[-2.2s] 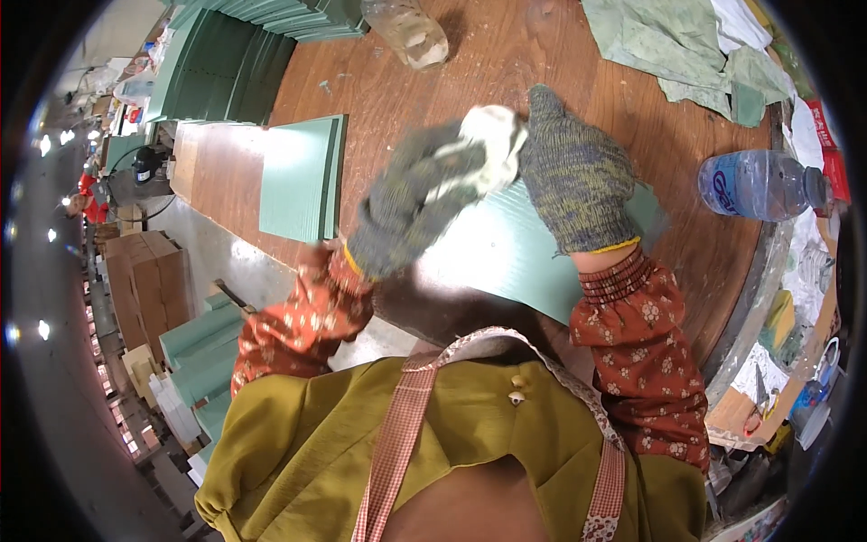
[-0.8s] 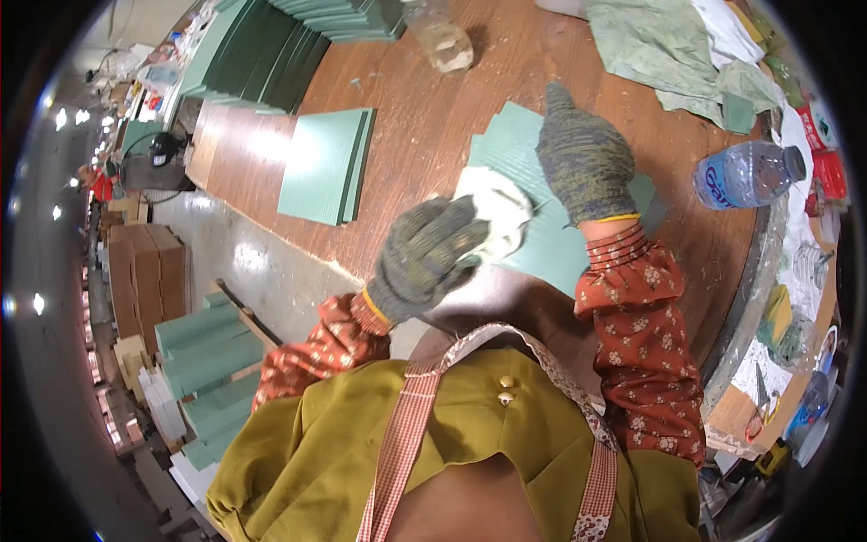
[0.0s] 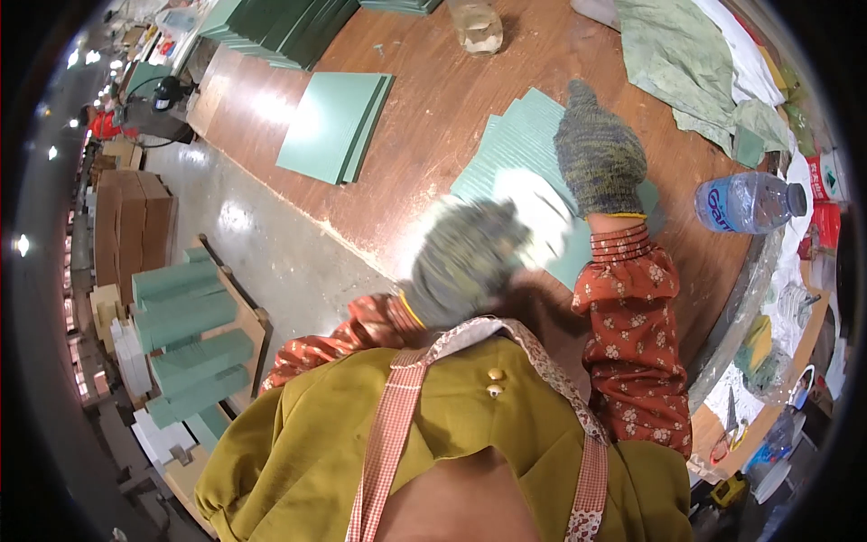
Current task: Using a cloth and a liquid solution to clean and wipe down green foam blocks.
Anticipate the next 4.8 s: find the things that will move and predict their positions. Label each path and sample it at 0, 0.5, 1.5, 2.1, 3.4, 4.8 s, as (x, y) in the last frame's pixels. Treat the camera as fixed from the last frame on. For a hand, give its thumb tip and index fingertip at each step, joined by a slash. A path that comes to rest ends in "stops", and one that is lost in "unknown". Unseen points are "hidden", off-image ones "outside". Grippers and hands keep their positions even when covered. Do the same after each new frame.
crumpled white cloth: (534, 217) (429, 150) (459, 109) (419, 123) (481, 211) (674, 163)
thin batch of green foam sheets: (576, 224) (576, 224) (576, 224) (576, 224) (576, 224) (548, 184)
left hand: (498, 254)/(520, 230) (425, 187)/(423, 162) (458, 102)/(459, 93) (422, 84)/(421, 83) (578, 147)/(591, 118) (497, 150)/(495, 118)
right hand: (561, 118)/(569, 86) (563, 117)/(573, 91) (570, 100)/(583, 79) (575, 102)/(587, 79) (532, 243)/(543, 191) (655, 178)/(666, 152)

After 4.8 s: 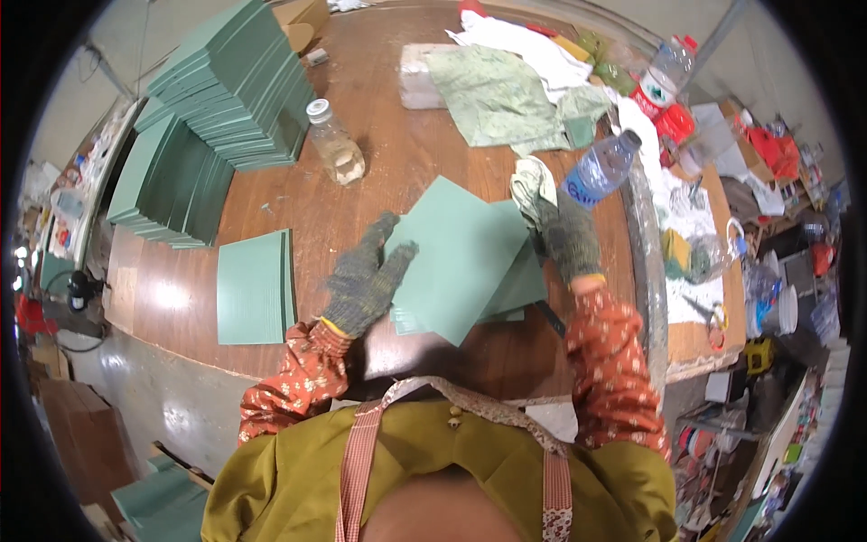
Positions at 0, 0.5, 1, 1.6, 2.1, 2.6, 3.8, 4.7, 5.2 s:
crumpled white cloth: (532, 187) (474, 153) (614, 196) (494, 153) (505, 170) (593, 236) (609, 255) stops
thin dark scraper blade: (551, 318) (551, 318) (551, 318) (551, 318) (551, 318) (551, 318) (460, 234) (464, 215) (457, 222)
thin batch of green foam sheets: (455, 257) (428, 246) (432, 283) (433, 276) (440, 268) (457, 268) (438, 281) stops
left hand: (400, 254)/(386, 229) (387, 252)/(387, 258) (407, 344)/(393, 320) (431, 342)/(441, 331) (434, 336)/(448, 335) (432, 331)/(446, 333) (391, 270)/(388, 254) (390, 269)/(389, 255) (394, 257)/(385, 228)
right hand: (525, 206)/(523, 181) (494, 181)/(487, 163) (596, 222)/(606, 193) (487, 166)/(491, 151) (501, 206)/(497, 181) (591, 275)/(604, 241) (488, 272)/(483, 236) (473, 257)/(474, 226) (485, 259)/(474, 229)

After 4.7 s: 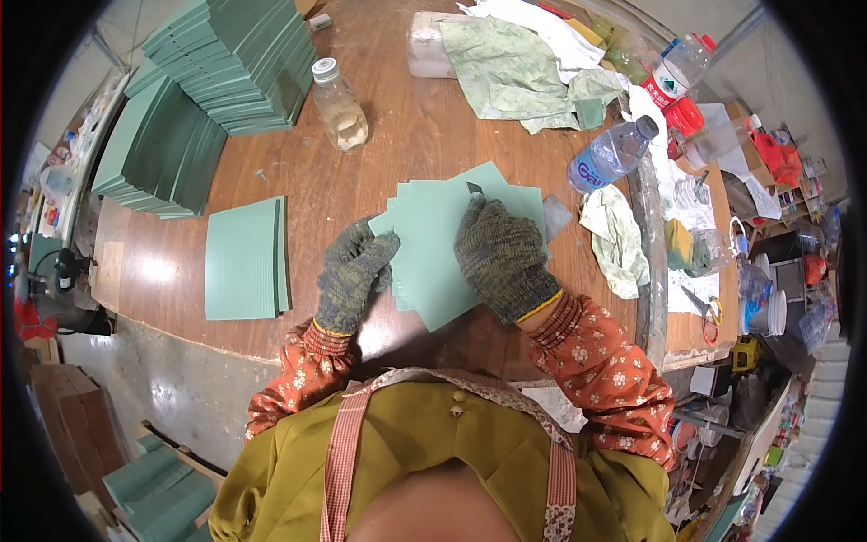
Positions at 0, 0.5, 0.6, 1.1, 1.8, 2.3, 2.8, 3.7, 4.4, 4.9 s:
thin dark scraper blade: (474, 188) (466, 196) (467, 200) (468, 195) (457, 210) (456, 212) (459, 217) (565, 266) (407, 274) (410, 275)
thin batch of green foam sheets: (444, 247) (451, 247) (450, 249) (450, 249) (447, 261) (446, 263) (449, 261) (452, 235) stops
left hand: (394, 241)/(392, 226) (398, 228)/(389, 197) (406, 235)/(399, 203) (402, 236)/(397, 206) (405, 267)/(390, 234) (405, 269)/(390, 235) (404, 263)/(392, 233) (364, 221)/(370, 198) (376, 204)/(382, 198) (371, 201)/(380, 199)
right hand: (480, 233)/(483, 201) (492, 235)/(482, 204) (494, 242)/(486, 211) (487, 236)/(482, 205) (471, 259)/(475, 217) (474, 262)/(477, 223) (475, 263)/(477, 223) (567, 290)/(572, 264) (445, 310)/(428, 278) (449, 312)/(437, 281)

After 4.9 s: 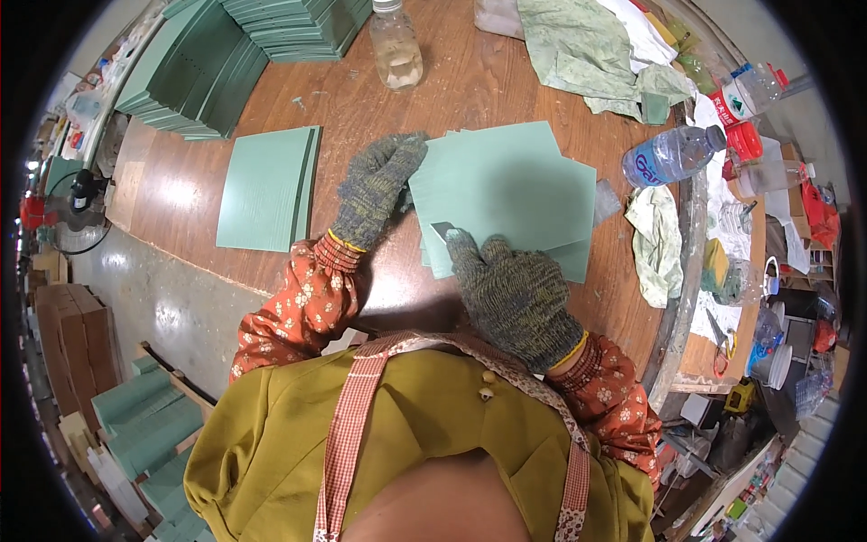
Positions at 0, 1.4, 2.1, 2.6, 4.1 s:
crumpled white cloth: (656, 244) (656, 244) (646, 211) (549, 176) (447, 136)
thin dark scraper blade: (443, 230) (566, 228) (596, 291) hidden hidden
thin batch of green foam sheets: (493, 192) (509, 200) (525, 199) (522, 219) (484, 246)
left hand: (417, 144)/(427, 144) (478, 181)/(472, 113) (510, 210)/(530, 178) (520, 183)/(525, 140) (488, 303)/(481, 268)
right hand: (479, 278)/(473, 242) (565, 283)/(576, 248) (646, 237)/(661, 218) (550, 218)/(559, 197) (462, 176)/(462, 134)

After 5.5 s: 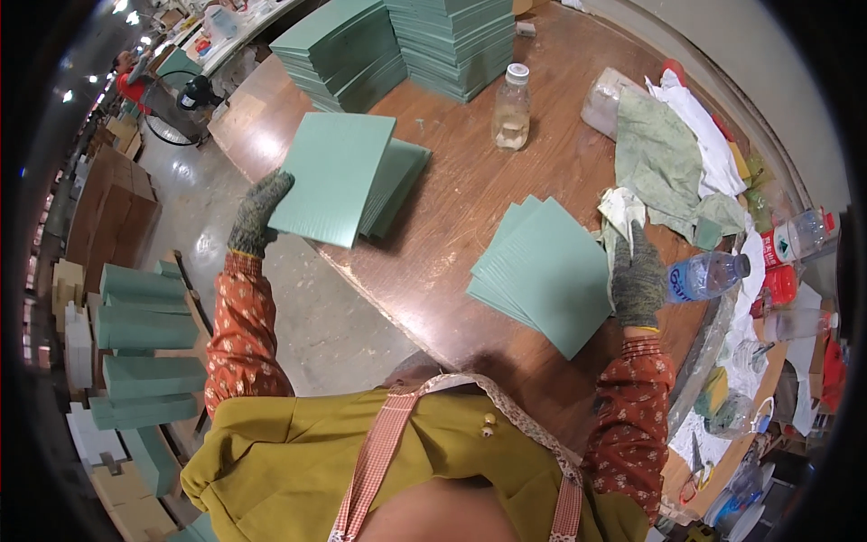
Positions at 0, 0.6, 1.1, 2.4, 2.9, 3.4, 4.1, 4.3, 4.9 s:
crumpled white cloth: (620, 217) (618, 216) (572, 206) (650, 337) stops
thin dark scraper blade: hidden hidden hidden (595, 373) (549, 394) (573, 389) (548, 261) (553, 265) (556, 266)
thin batch of green foam sheets: (332, 178) (360, 169) stops
left hand: (285, 177)/(290, 174) (314, 166)/(308, 161) (494, 273)/(482, 241) (507, 210)/(508, 206) (504, 210)/(507, 208) (521, 211)/(516, 198) (520, 235)/(513, 209) stops
right hand: (620, 243)/(632, 220) (620, 248)/(633, 223) (576, 258)/(591, 219) (581, 406)/(604, 394) (532, 422)/(567, 404) (557, 410)/(567, 403) (567, 299)/(568, 269) stops

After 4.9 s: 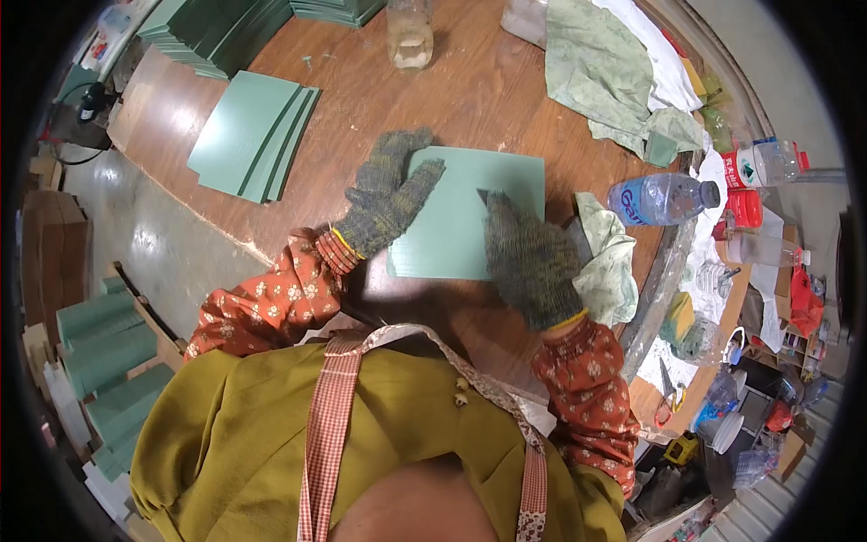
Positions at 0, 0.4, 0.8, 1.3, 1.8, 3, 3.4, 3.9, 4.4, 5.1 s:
crumpled white cloth: (606, 260) (606, 260) (606, 260) (606, 260) (606, 260) (614, 265) (568, 207) (546, 174) (726, 172) (524, 204)
thin dark scraper blade: (484, 195) (482, 191) (483, 162) (468, 171) (426, 243) (598, 318) (564, 284) (564, 284) (564, 284) hidden
fanned stack of green foam sheets: (463, 214) (463, 214) (465, 215) (460, 214) (460, 212) (471, 217) (478, 227) stops
small gray square pad: (578, 240) (578, 240) (578, 240) (578, 240) (578, 240) (578, 240) (563, 226) (541, 207) (515, 185) (451, 29)
left hand: (436, 169)/(427, 140) (433, 170)/(425, 143) (428, 161)/(424, 138) (408, 154)/(422, 138) (408, 153)/(424, 139) (436, 179)/(413, 121) (462, 200)/(435, 104) (519, 182)/(517, 133) (582, 213)/(642, 132) (393, 43)/(348, 7)
right hand: (498, 231)/(493, 197) (489, 229)/(493, 193) (493, 192)/(500, 174) (480, 201)/(487, 183) (449, 271)/(444, 240) (637, 280)/(650, 265) (622, 259)/(632, 233) (527, 234)/(589, 166) (714, 209)/(726, 198) (533, 230)/(531, 193)

